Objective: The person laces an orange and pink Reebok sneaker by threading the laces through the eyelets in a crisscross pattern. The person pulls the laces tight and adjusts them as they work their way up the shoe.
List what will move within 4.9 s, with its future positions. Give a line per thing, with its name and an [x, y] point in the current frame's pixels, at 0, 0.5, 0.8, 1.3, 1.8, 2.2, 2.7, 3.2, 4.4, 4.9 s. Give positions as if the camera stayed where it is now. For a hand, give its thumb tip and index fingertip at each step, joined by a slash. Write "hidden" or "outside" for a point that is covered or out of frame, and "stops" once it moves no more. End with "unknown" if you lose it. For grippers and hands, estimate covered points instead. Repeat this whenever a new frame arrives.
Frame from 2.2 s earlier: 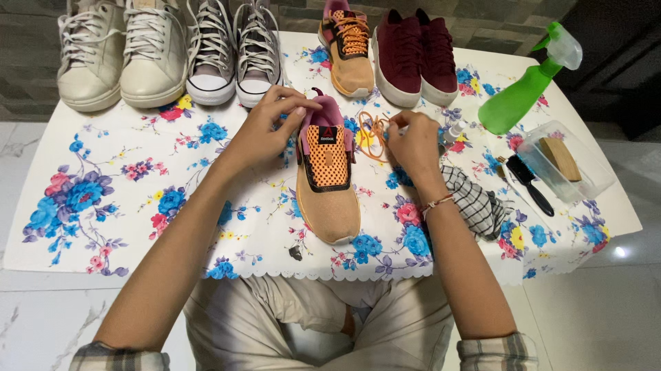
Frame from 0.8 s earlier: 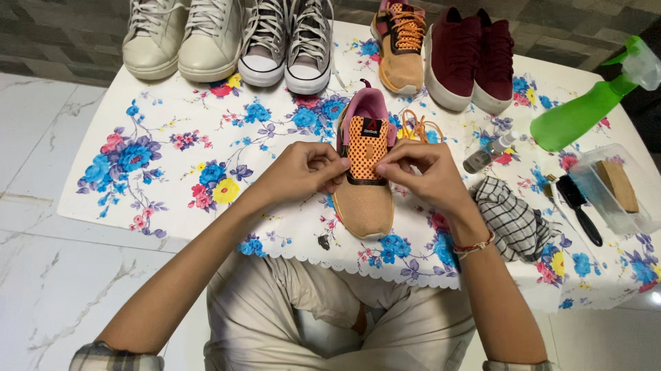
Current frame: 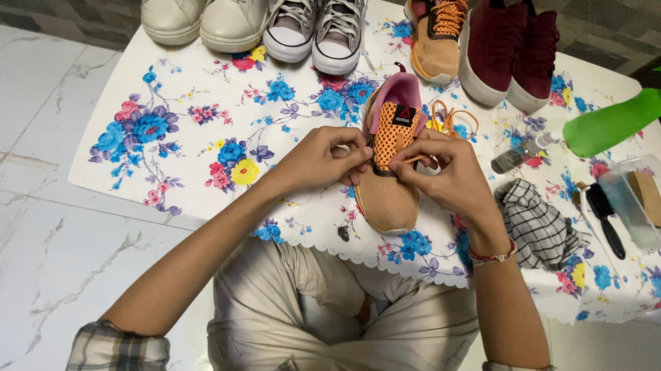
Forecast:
orange shoelace: [444, 124] [445, 124] [446, 124] [445, 123] [446, 124] [445, 124] [447, 125] [446, 128] [447, 125] [350, 130]
left hand: [369, 153]/[368, 164] [370, 154]/[370, 164] [374, 154]/[371, 164] [371, 167]/[373, 166] [372, 172]/[373, 167] [370, 173]/[372, 166] [369, 171]/[372, 168] [369, 170]/[375, 171] [366, 161]/[366, 161] [311, 93]/[310, 98]
right hand: [395, 169]/[393, 162] [390, 168]/[392, 162] [389, 169]/[389, 160] [392, 169]/[393, 162] [392, 166]/[392, 161] [389, 165]/[391, 159] [385, 164]/[393, 164] [379, 170]/[386, 171] [421, 144]/[418, 153] [439, 146]/[440, 164]

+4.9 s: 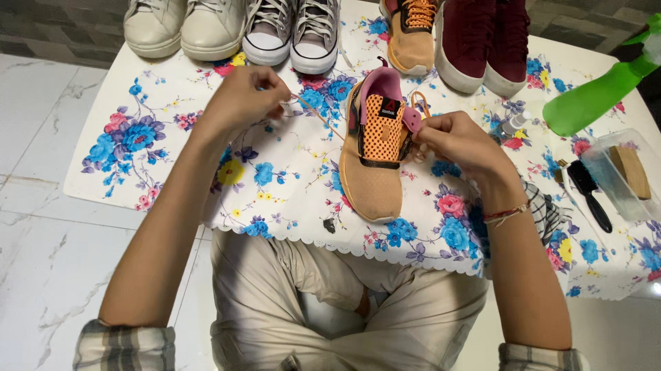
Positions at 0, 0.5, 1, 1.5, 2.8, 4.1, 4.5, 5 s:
orange shoelace: [328, 126] [332, 157] [368, 160] [325, 136] [339, 152] [321, 137] stops
left hand: [288, 93]/[287, 99] [338, 126]/[331, 128] [349, 164]/[349, 156] [307, 131]/[307, 127] [337, 157]/[333, 150] [304, 125]/[304, 119] [286, 121]/[287, 117] [280, 51]/[279, 69]
right hand: [418, 135]/[419, 152] [399, 130]/[399, 151] [406, 133]/[415, 153] [412, 139]/[421, 154] [414, 135]/[415, 150] [413, 111]/[402, 144] [428, 97]/[406, 137] [417, 123]/[423, 132]

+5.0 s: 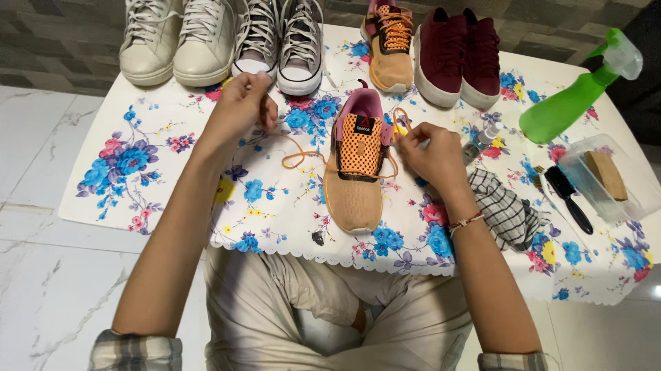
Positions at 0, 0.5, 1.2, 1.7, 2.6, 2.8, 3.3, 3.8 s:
orange shoelace: [306, 156] [307, 156] [308, 156] [342, 174] [320, 158] [319, 158] [298, 148] [298, 148]
left hand: [268, 75]/[267, 92] [301, 99]/[299, 100] [318, 133]/[315, 123] [339, 177]/[338, 174] [292, 145]/[282, 142] [289, 144]/[278, 142] [278, 100]/[271, 92] [299, 100]/[300, 106]
right hand: [402, 137]/[408, 145] [445, 111]/[432, 110] [425, 125]/[418, 124] [391, 140]/[392, 165] [393, 141]/[390, 159] [392, 142]/[390, 161] [428, 117]/[418, 130] [410, 142]/[407, 143]

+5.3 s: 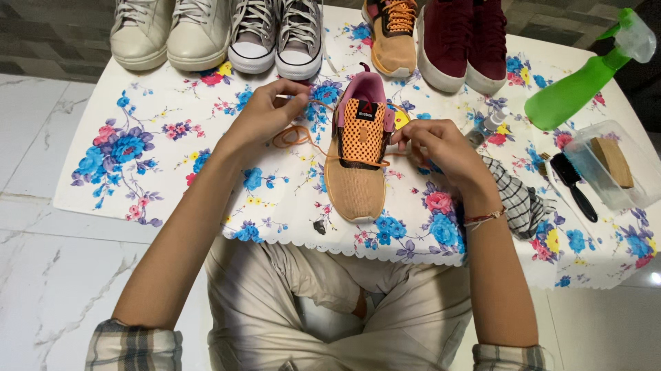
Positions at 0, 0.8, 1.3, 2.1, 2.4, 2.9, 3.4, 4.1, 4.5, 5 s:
orange shoelace: [299, 137] [319, 147] [318, 147] [376, 169] [382, 184] [292, 136] [291, 138] [295, 138] [310, 150] [308, 155]
left hand: [306, 100]/[310, 93] [328, 108]/[326, 108] [325, 103]/[321, 106] [388, 141]/[389, 150] [382, 154]/[380, 148] [254, 89]/[269, 88] [256, 109]/[268, 101] [310, 92]/[317, 102] [305, 128]/[321, 130] [332, 134]/[330, 130]
right hand: [411, 132]/[397, 144] [413, 124]/[411, 108] [422, 120]/[415, 111] [392, 179]/[414, 167] [414, 164]/[420, 162] [425, 131]/[427, 131] [405, 119]/[405, 120] [405, 126]/[406, 127] stops

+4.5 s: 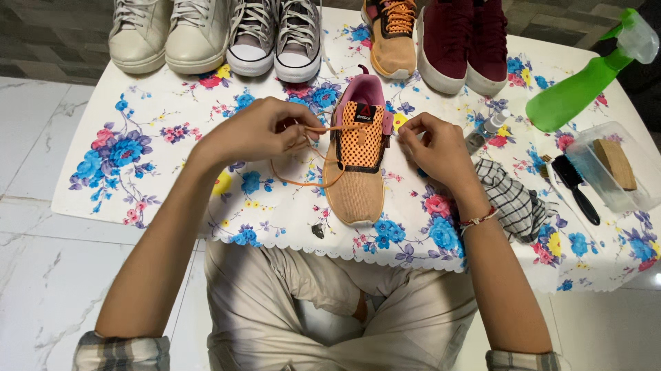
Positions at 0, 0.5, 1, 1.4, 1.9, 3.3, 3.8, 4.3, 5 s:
orange shoelace: [308, 155] [306, 160] [310, 161] [282, 142] [281, 141] [283, 139] [283, 140] [281, 140] [307, 169]
left hand: [303, 132]/[319, 134] [329, 139]/[328, 134] [359, 136]/[364, 126] [368, 155]/[371, 146] [368, 162]/[369, 156] [374, 159]/[369, 158] [372, 163]/[365, 160] [371, 161]/[367, 160] [358, 122]/[353, 91]
right hand: [403, 131]/[405, 132] [402, 132]/[403, 132] [407, 122]/[395, 144] [382, 154]/[384, 163] [385, 159]/[389, 166] [386, 160]/[384, 166] [384, 158]/[384, 168] [384, 165]/[380, 170] [391, 163]/[392, 169]

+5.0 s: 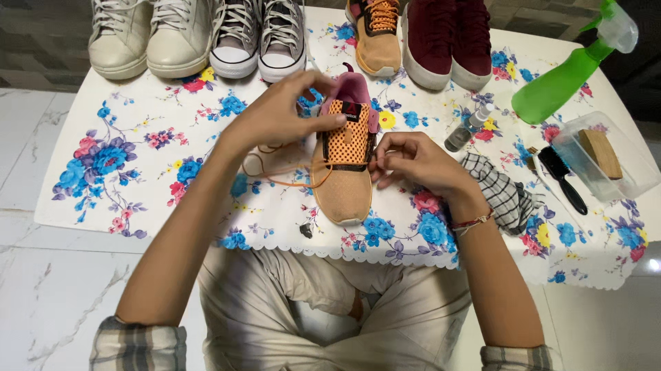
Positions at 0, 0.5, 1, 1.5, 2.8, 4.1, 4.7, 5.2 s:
orange shoelace: [294, 170] [308, 169] [305, 171] [307, 171] [336, 168] [341, 163] stops
left hand: [342, 121]/[337, 90] [331, 116]/[327, 99] [330, 116]/[329, 100] [338, 119]/[333, 91] [330, 115]/[335, 93] [335, 115]/[334, 89] stops
right hand: [379, 161]/[379, 167] [409, 140]/[409, 144] [394, 130]/[387, 131] [378, 161]/[373, 153] [383, 151]/[383, 153] [376, 161]/[372, 159] [378, 159]/[377, 154] [392, 147]/[399, 144]

